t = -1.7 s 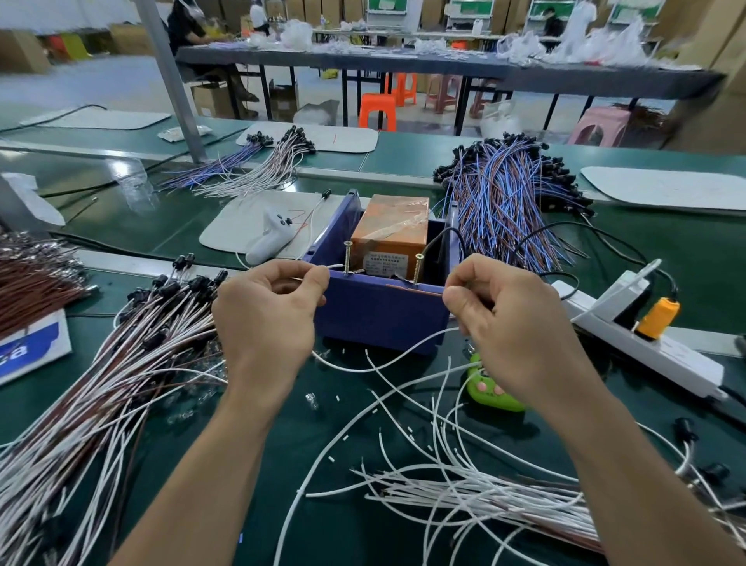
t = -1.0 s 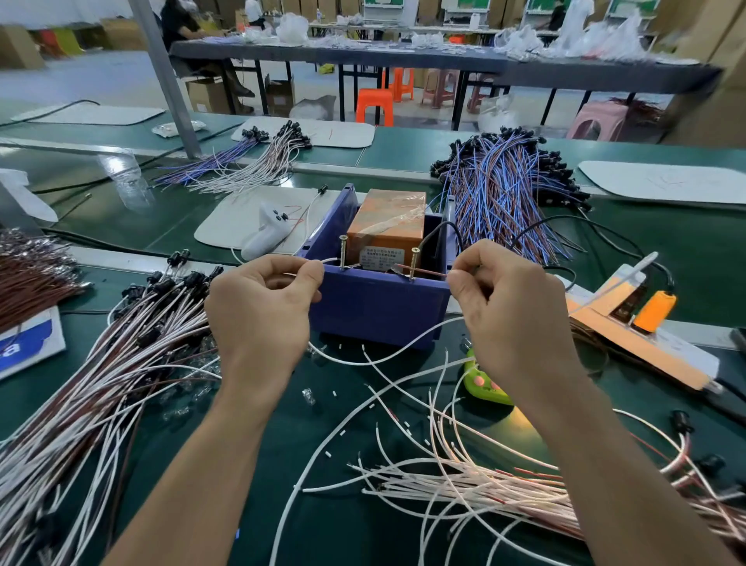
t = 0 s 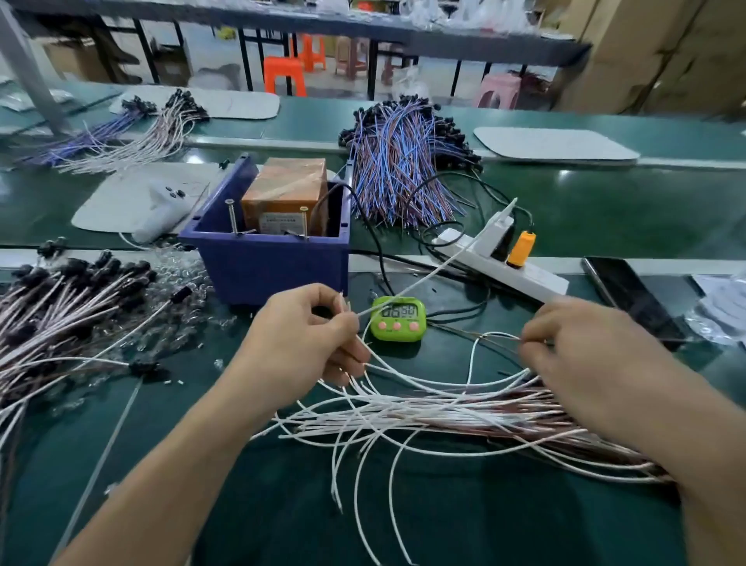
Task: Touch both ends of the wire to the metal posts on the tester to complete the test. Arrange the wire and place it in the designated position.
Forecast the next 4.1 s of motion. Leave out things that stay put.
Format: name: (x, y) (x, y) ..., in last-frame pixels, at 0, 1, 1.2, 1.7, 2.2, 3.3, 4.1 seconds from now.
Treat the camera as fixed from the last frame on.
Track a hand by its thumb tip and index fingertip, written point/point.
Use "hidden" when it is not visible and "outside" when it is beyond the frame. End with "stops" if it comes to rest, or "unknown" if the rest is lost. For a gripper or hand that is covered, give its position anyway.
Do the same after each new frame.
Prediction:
white and brown wire with black socket: hidden hidden hidden hidden (59, 358) (184, 312) (337, 329)
bundle of white and brown wires: (490, 418) (495, 410) (489, 412) (460, 409) stops
left hand: (348, 319)/(344, 325) (363, 358)/(381, 347) (339, 335)/(365, 333) (224, 298)/(243, 302) (32, 380)/(52, 344) outside (275, 337)/(275, 309)
right hand: (525, 341)/(525, 367) (443, 421)/(441, 401) (441, 424)/(437, 402) (252, 337)/(224, 327) (120, 357)/(87, 354) (361, 332)/(334, 334) (374, 339)/(370, 344)

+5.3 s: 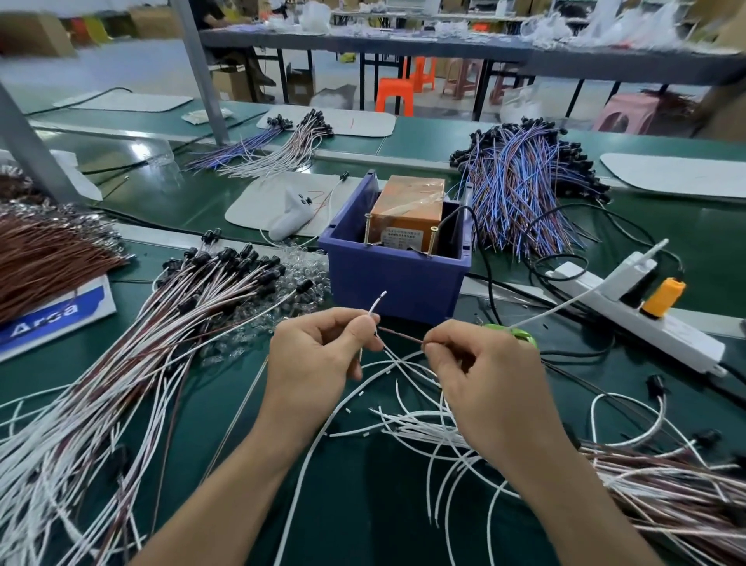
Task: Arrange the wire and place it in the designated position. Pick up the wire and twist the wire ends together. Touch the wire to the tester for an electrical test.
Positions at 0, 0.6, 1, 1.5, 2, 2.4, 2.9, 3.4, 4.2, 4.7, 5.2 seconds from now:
white and brown wire with black socket: (402, 354) (408, 358) (415, 375) (415, 338) (418, 335) (416, 336) (417, 339) (414, 340) (434, 366) (535, 427) hidden
left hand: (369, 317)/(378, 318) (390, 335)/(395, 340) (344, 281)/(347, 281) (336, 244)/(345, 252) (340, 236)/(349, 248) (339, 228)/(345, 243) (342, 226)/(347, 242) (342, 227)/(348, 242) (354, 251)/(366, 263) (437, 364)/(441, 381) (431, 317)/(399, 353)
right hand: (429, 343)/(424, 351) (418, 347)/(418, 366) (468, 291)/(471, 314) (469, 268)/(470, 291) (472, 266)/(471, 287) (472, 261)/(471, 285) (472, 258)/(471, 281) (461, 255)/(463, 282) (494, 302)/(508, 321) (625, 419)/(637, 449) (566, 446)/(561, 443)

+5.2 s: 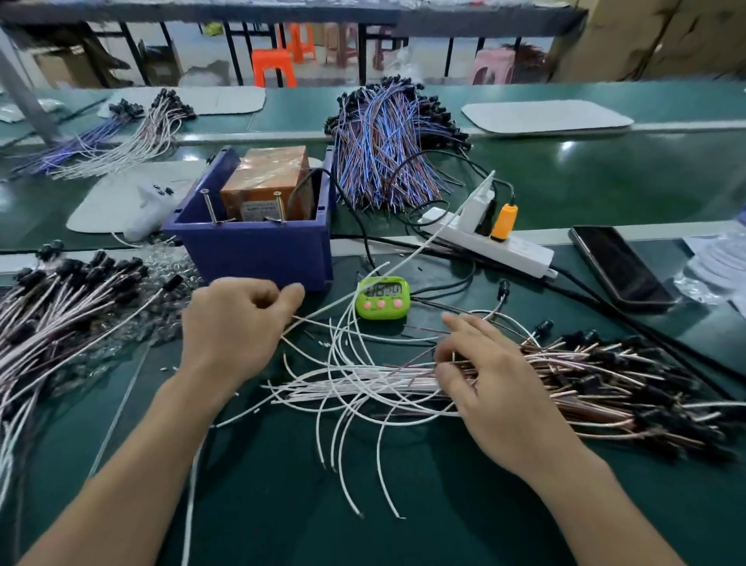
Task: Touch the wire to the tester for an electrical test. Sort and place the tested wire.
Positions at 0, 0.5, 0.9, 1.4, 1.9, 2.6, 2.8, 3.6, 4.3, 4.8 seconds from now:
white and brown wire with black socket: (495, 312) (495, 312) (495, 312) (495, 312) (500, 319) (499, 317) (499, 315) (501, 248) (487, 278) (495, 245)
bundle of white and brown wires: (478, 389) (473, 385) (470, 384) (469, 382) (483, 381) (488, 383) (488, 381) (485, 379) (497, 387) (497, 387)
left hand: (299, 281)/(274, 324) (404, 426)/(424, 336) (375, 394)/(383, 348) (370, 378)/(368, 363) (400, 418)/(421, 347) (419, 442)/(415, 442) (402, 408)/(399, 414) (392, 386)/(402, 344) (482, 330)/(482, 233) (481, 246)/(501, 245)
right hand: (433, 365)/(431, 364) (423, 423)/(416, 323) (436, 393)/(450, 376) (482, 401)/(455, 338) (550, 327)/(522, 323) (531, 318)/(529, 319) (542, 311)/(532, 317) (567, 249)/(577, 252) (504, 293)/(504, 299) (475, 322)/(483, 326)

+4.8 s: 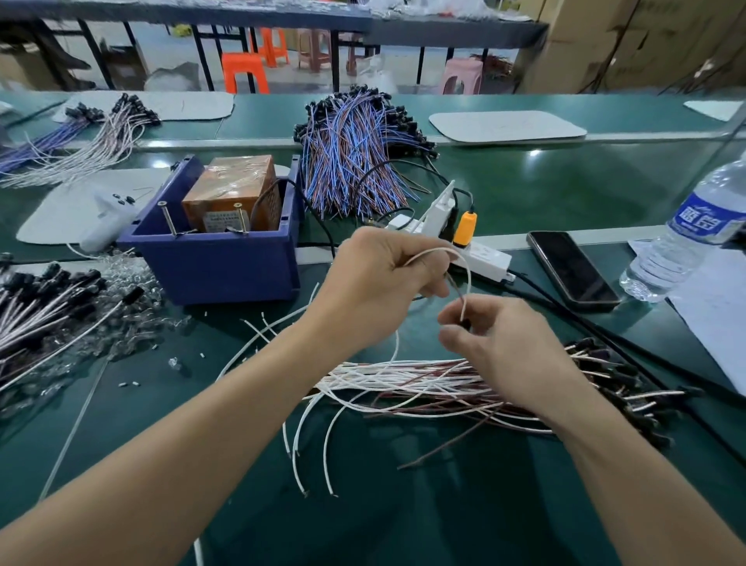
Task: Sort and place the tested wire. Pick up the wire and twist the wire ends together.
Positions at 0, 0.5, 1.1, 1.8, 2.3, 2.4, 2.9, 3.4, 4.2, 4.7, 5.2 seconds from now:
white and brown wire with black socket: (449, 253) (481, 259) (466, 375) hidden hidden hidden hidden hidden hidden hidden hidden
white and brown wire with black socket: hidden hidden hidden hidden hidden hidden hidden outside outside (241, 307) (304, 304)
bundle of white and brown wires: (455, 387) (455, 387) (455, 387) (472, 383) (462, 381) (459, 378) (419, 378) stops
left hand: (436, 254)/(455, 253) (441, 273)/(454, 285) (345, 347)/(335, 342) (433, 378)/(457, 360) (423, 375)/(431, 362) (400, 369)/(413, 357) (267, 334)/(292, 308) outside outside (168, 346)/(188, 336) (286, 321)/(288, 298)
right hand: (435, 326)/(442, 329) (577, 239)/(531, 244) (571, 363)/(542, 369) (538, 379)/(531, 370) (491, 392)/(477, 341) (498, 381)/(481, 344) (289, 350)/(279, 316) (69, 364)/(16, 377) (58, 313)/(54, 327) (301, 299)/(293, 295) (316, 298)/(319, 312)

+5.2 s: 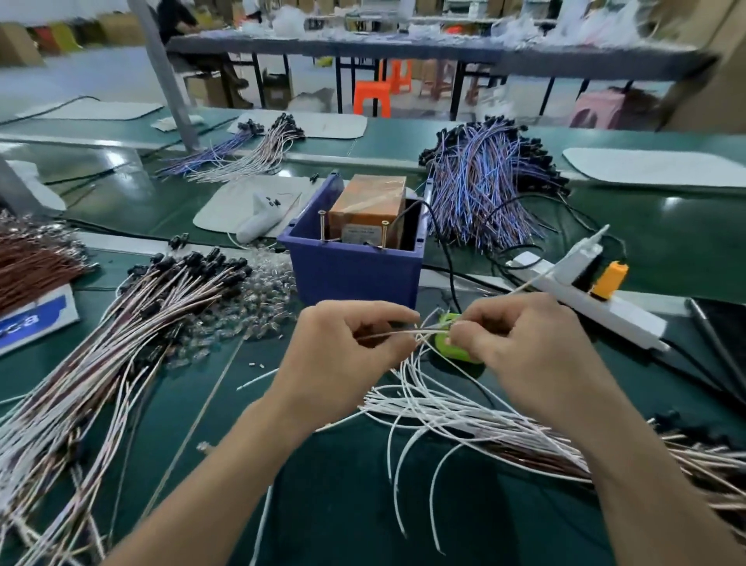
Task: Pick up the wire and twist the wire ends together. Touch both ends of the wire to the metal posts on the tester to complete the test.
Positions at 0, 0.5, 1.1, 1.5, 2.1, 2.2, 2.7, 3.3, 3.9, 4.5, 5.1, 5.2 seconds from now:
white and brown wire with black socket: (434, 330) (436, 354) (422, 352) (426, 334) (411, 328) (413, 328) (413, 310) (400, 329) (381, 340) (398, 303) (400, 294) (401, 293)
left hand: (411, 342)/(419, 320) (411, 366)/(409, 371) (411, 352)/(410, 353) (378, 334)/(380, 326) (344, 304)/(336, 306) (344, 306)/(335, 316) (378, 367)/(361, 359) (361, 318)/(364, 308) (323, 282)/(328, 297) (350, 245)/(350, 273) (348, 238)/(345, 261) (349, 239)/(346, 262)
right hand: (446, 326)/(448, 342) (458, 330)/(451, 324) (427, 364)/(415, 364) (472, 337)/(458, 339) (463, 347)/(445, 352) (463, 347)/(446, 355) (444, 340)/(431, 336) (437, 355)/(423, 362) (426, 317)/(410, 309) (404, 260)/(402, 267) (404, 254)/(399, 259) (405, 250)/(403, 256)

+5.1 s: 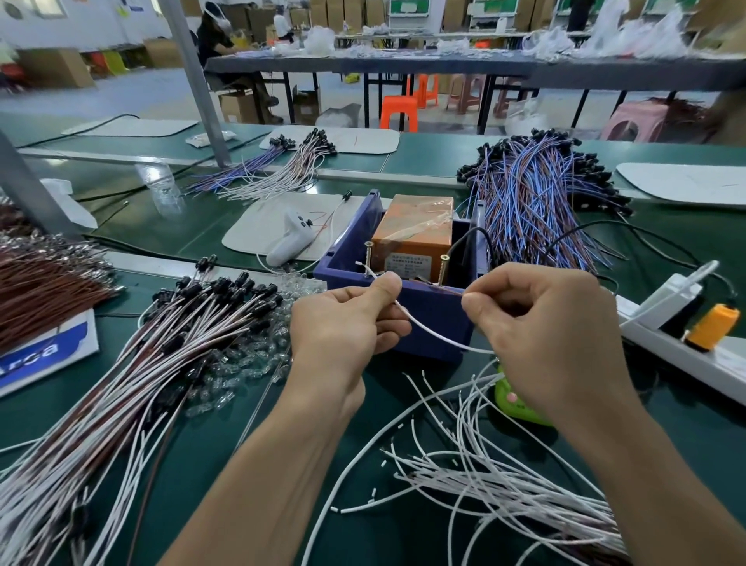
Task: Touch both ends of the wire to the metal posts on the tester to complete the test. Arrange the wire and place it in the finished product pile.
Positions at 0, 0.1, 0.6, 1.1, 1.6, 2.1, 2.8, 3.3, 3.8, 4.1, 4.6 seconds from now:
white and brown wire with black socket: (460, 345) (461, 345) (464, 346) (465, 347) (473, 354) (599, 470) (656, 547) (627, 551) hidden hidden hidden
bundle of white and brown wires: (583, 516) (583, 516) (583, 516) (583, 516) (583, 516) (583, 516) (583, 516) (583, 516) outside outside outside
left hand: (396, 274)/(393, 302) (397, 275)/(394, 304) (399, 275)/(396, 304) (399, 275)/(395, 303) (396, 276)/(397, 301) (478, 364)/(424, 407) (599, 515)/(619, 497) outside/(624, 473) (567, 547)/(603, 456) (553, 522)/(579, 432) (458, 385)/(448, 343)
right hand: (466, 297)/(462, 305) (467, 293)/(467, 301) (469, 286)/(470, 296) (469, 287)/(468, 296) (477, 304)/(486, 316) (666, 451)/(707, 484) (697, 548)/outside outside outside/(589, 439) (595, 528)/(613, 520) (528, 514)/(534, 452)

